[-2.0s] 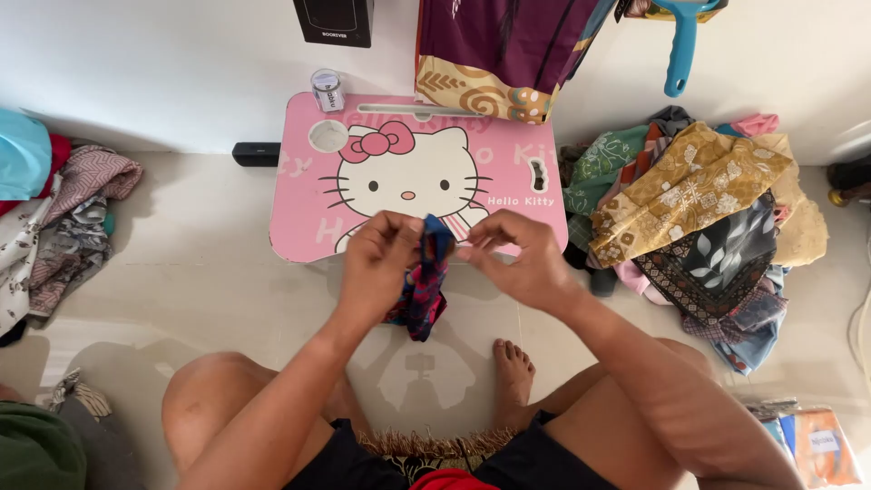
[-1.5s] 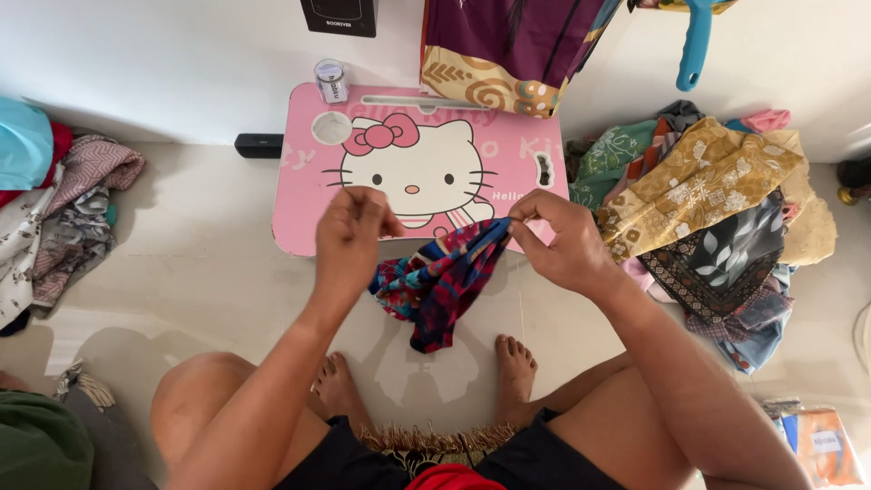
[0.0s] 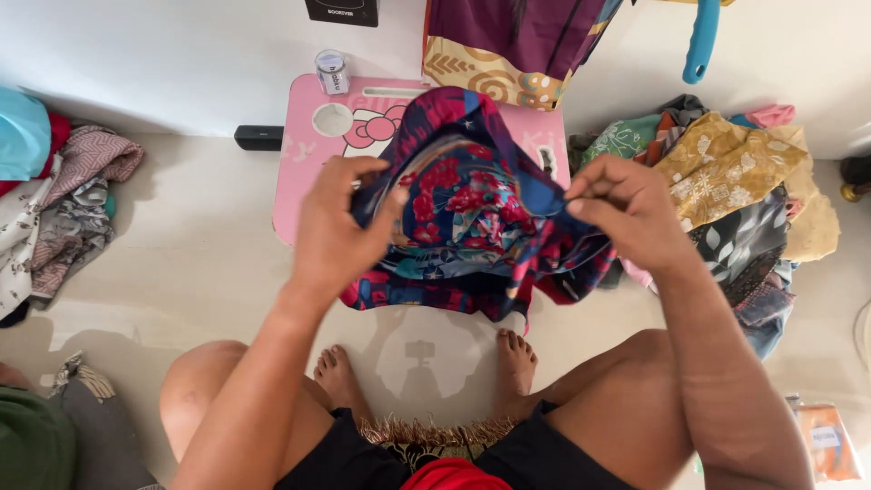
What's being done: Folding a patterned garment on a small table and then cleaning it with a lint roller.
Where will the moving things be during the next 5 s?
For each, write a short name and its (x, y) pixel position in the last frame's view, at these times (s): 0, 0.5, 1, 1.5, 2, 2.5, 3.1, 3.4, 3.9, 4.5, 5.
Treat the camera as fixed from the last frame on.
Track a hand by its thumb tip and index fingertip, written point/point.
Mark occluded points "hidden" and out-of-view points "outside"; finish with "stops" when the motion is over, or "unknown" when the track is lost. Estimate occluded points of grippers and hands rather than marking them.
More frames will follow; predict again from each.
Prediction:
navy and red floral scarf: (463, 211) (481, 263) (420, 240) (366, 265) (426, 279) (441, 280) (436, 275) (432, 281) (407, 262) (398, 276) (422, 308)
left hand: (403, 193)/(385, 165) (472, 230)/(475, 210) (270, 189)/(272, 193) (470, 264)/(477, 237) (431, 261)/(422, 208) (469, 234)/(471, 233) (462, 196)/(462, 179) (464, 203)/(462, 199) (202, 133)/(205, 134) (310, 167)/(305, 132) (449, 214)/(453, 171)
right hand: (571, 209)/(568, 192) (490, 236)/(490, 209) (577, 234)/(570, 222) (514, 265)/(506, 250) (547, 225)/(556, 211) (528, 214)/(529, 188) (494, 194)/(494, 178) (476, 219)/(481, 203) (742, 154)/(743, 149) (621, 197)/(630, 159) (497, 230)/(495, 222)

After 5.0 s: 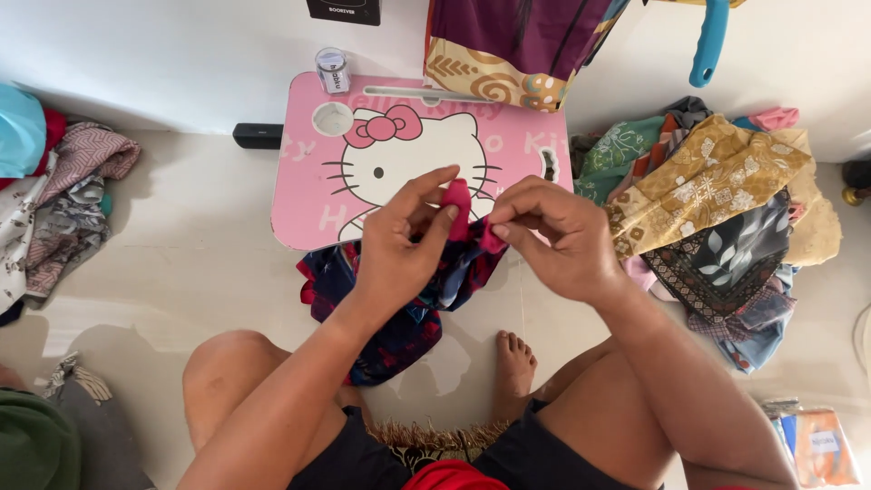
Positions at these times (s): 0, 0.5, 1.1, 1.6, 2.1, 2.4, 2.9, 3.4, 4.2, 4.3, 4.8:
navy and red floral scarf: (422, 306) (415, 326) (414, 329) (356, 293) (473, 261) (453, 227) (445, 214) (435, 274) (416, 298) stops
left hand: (449, 211)/(453, 167) (467, 232)/(473, 221) (464, 227)/(466, 222) (504, 234)/(495, 228) (434, 184)/(428, 213) (395, 116)/(394, 162) (380, 135)/(348, 163) (495, 231)/(475, 246) (474, 201)/(474, 172) (477, 204)/(476, 179) (477, 231)/(474, 234)
right hand: (497, 227)/(496, 219) (485, 213)/(484, 210) (476, 222)/(479, 219) (514, 191)/(515, 193) (693, 67)/(704, 63) (667, 72)/(674, 56) (652, 86)/(650, 84) (581, 104)/(582, 101) (495, 184)/(498, 169) (485, 188)/(488, 180) (533, 178)/(534, 169)

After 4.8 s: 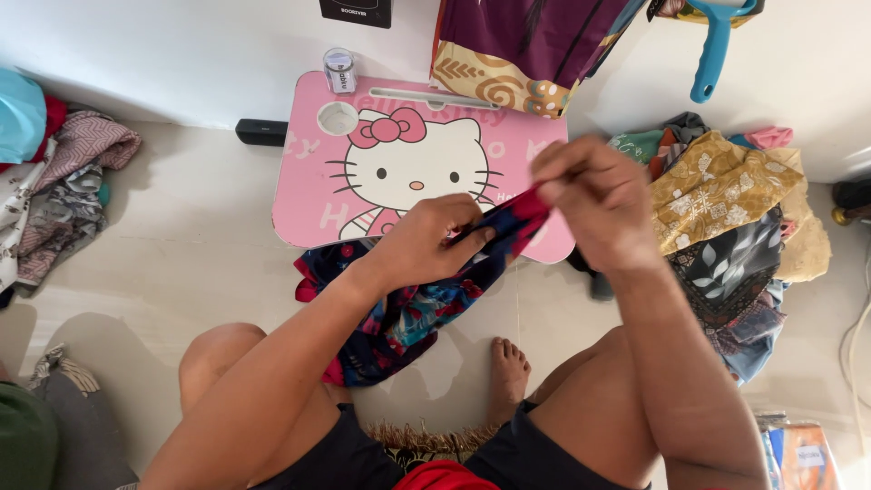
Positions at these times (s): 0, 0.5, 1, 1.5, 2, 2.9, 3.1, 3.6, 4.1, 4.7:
navy and red floral scarf: (422, 302) (451, 259) (457, 252) (418, 296) (414, 305) (476, 264) (484, 257) (492, 253) stops
left hand: (485, 233)/(481, 236) (437, 205)/(454, 194) (449, 214)/(457, 207) (455, 247)/(474, 247) (461, 261)/(464, 255) (479, 229)/(473, 216) (464, 232)/(467, 205) (469, 220)/(465, 211) (465, 238)/(478, 225) (464, 221)/(459, 218)
right hand: (543, 183)/(544, 175) (744, 138)/(748, 114) (611, 166)/(630, 149) (494, 252)/(459, 196) (498, 233)/(501, 222) (580, 175)/(603, 170) (610, 178)/(637, 164) (627, 179)/(653, 164) (620, 182)/(647, 167) (674, 152)/(692, 138)

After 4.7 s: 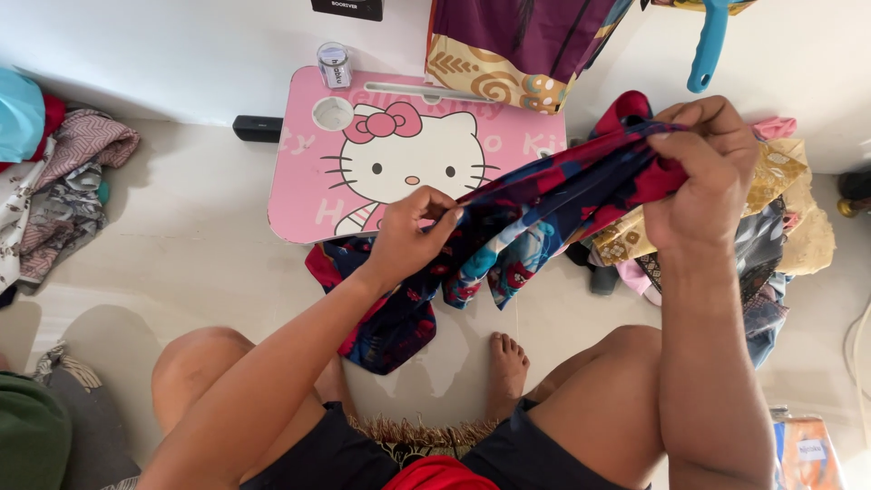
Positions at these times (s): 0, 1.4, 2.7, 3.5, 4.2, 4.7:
navy and red floral scarf: (490, 245) (466, 255) (506, 227) (441, 270) (455, 270) (460, 268)
left hand: (458, 216)/(452, 213) (439, 228)/(446, 204) (437, 216)/(439, 211) (442, 225)/(453, 220) (456, 232)/(462, 222) (460, 219)/(456, 211)
right hand: (667, 141)/(685, 126) (540, 184)/(554, 187) (651, 136)/(661, 129) (466, 227)/(461, 220) (489, 222)/(483, 212) (491, 198)/(490, 189)

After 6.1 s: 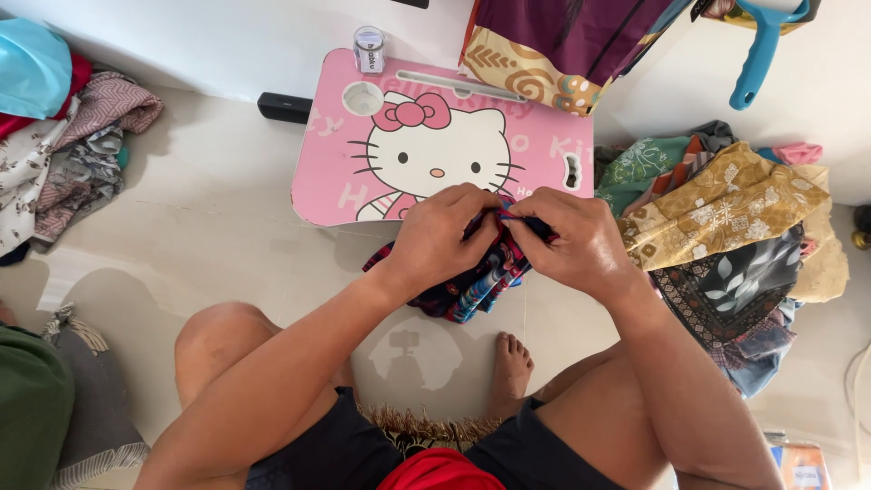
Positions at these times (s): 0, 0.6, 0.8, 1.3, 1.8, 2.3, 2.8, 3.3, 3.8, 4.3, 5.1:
navy and red floral scarf: (479, 276) (501, 256) (505, 253) (514, 252) (518, 250) (509, 255) (511, 255) (476, 268) (494, 268) (503, 261) (515, 247)
left hand: (490, 216)/(501, 203) (475, 208)/(494, 195) (473, 208)/(493, 199) (478, 202)/(492, 199) (500, 227)/(508, 200) (493, 224)/(490, 214) (490, 227)/(496, 220) (477, 221)/(489, 224) (491, 226)/(506, 224) (503, 242)/(499, 222) (455, 216)/(464, 208)
right hand: (513, 215)/(512, 216) (564, 189)/(562, 185) (563, 195)/(563, 191) (574, 188)/(578, 182) (566, 194)/(570, 190) (569, 197)/(572, 189) (569, 223)/(567, 196) (513, 217)/(512, 209) (526, 210)/(527, 204) (536, 209)/(539, 202) (585, 185)/(590, 180)

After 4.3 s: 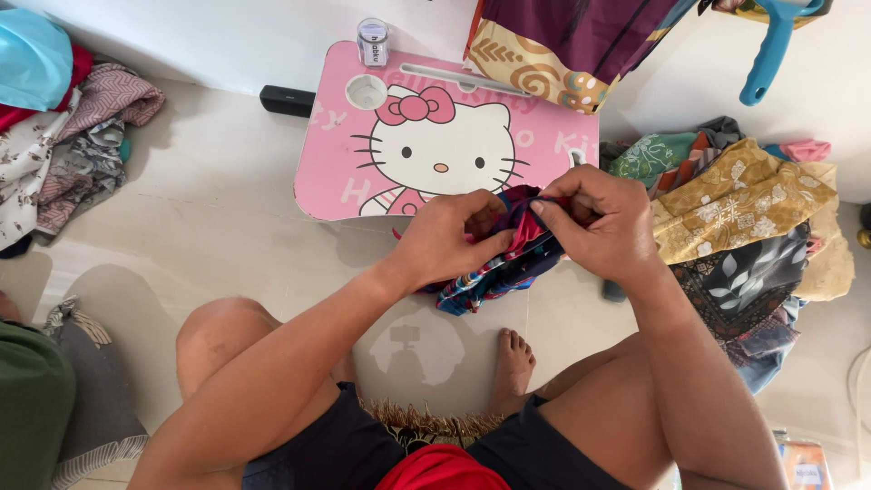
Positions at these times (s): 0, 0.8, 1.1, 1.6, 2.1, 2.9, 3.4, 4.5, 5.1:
navy and red floral scarf: (506, 259) (519, 244) (527, 240) (532, 240) (551, 229) (522, 249) (465, 265) (467, 281) (468, 283)
left hand: (506, 240)/(502, 219) (458, 214)/(466, 205) (467, 215)/(465, 214) (473, 215)/(458, 206) (459, 199)/(474, 180) (442, 210)/(406, 232) (463, 186)/(457, 204) (488, 216)/(494, 208) (489, 212)/(494, 210)
right hand: (540, 206)/(544, 199) (590, 182)/(595, 177) (605, 185)/(618, 181) (630, 180)/(642, 172) (674, 164)/(693, 160) (636, 159)/(664, 131) (540, 197)/(561, 141) (512, 213)/(523, 196) (495, 222)/(499, 203)

